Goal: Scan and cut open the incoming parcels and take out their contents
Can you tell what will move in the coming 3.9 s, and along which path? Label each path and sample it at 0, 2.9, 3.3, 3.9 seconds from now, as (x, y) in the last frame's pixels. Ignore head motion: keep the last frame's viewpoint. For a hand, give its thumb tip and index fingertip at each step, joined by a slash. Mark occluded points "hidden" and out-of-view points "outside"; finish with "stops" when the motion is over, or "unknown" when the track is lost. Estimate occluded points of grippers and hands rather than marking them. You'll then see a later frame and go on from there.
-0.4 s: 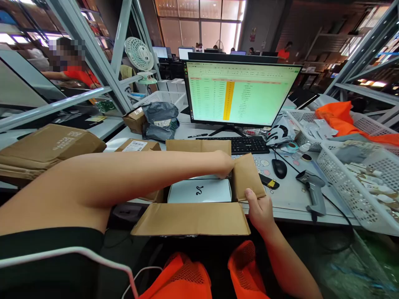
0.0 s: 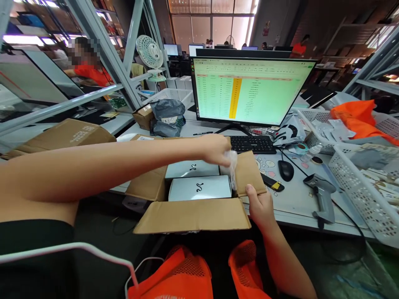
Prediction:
open brown cardboard box: (196, 189) (183, 141) (174, 181) (174, 181)
pale blue product box: (199, 189) hidden (350, 272) (299, 233)
right hand: (247, 186)/(240, 191) (256, 287)/(272, 216) outside/(380, 288) (326, 282)/(317, 276)

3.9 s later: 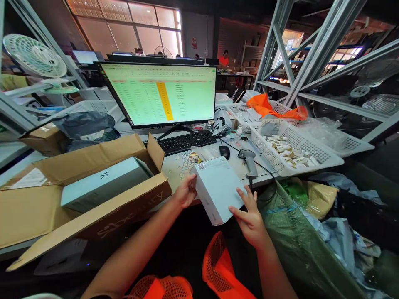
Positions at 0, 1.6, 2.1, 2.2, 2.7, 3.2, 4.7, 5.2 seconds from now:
open brown cardboard box: (94, 203) (94, 203) (94, 203) (94, 203) (94, 203) (94, 203) (94, 203) (106, 187)
pale blue product box: (219, 189) (192, 156) (195, 162) (195, 163) (198, 169) stops
pale blue product box: (105, 184) (105, 184) (105, 184) (105, 184) (105, 184) (113, 178) (66, 113) (261, 174)
gray barcode scanner: (248, 161) (247, 174) (246, 171) (248, 164) (250, 158) (253, 163) stops
left hand: (196, 172)/(202, 169) (186, 170)/(174, 156) unknown
right hand: (237, 212)/(226, 210) (226, 177)/(235, 183) (229, 169)/(237, 176) (234, 163)/(240, 166) (236, 160)/(241, 159) (219, 169)/(219, 169) (211, 169)/(215, 162) (267, 196)/(265, 186)

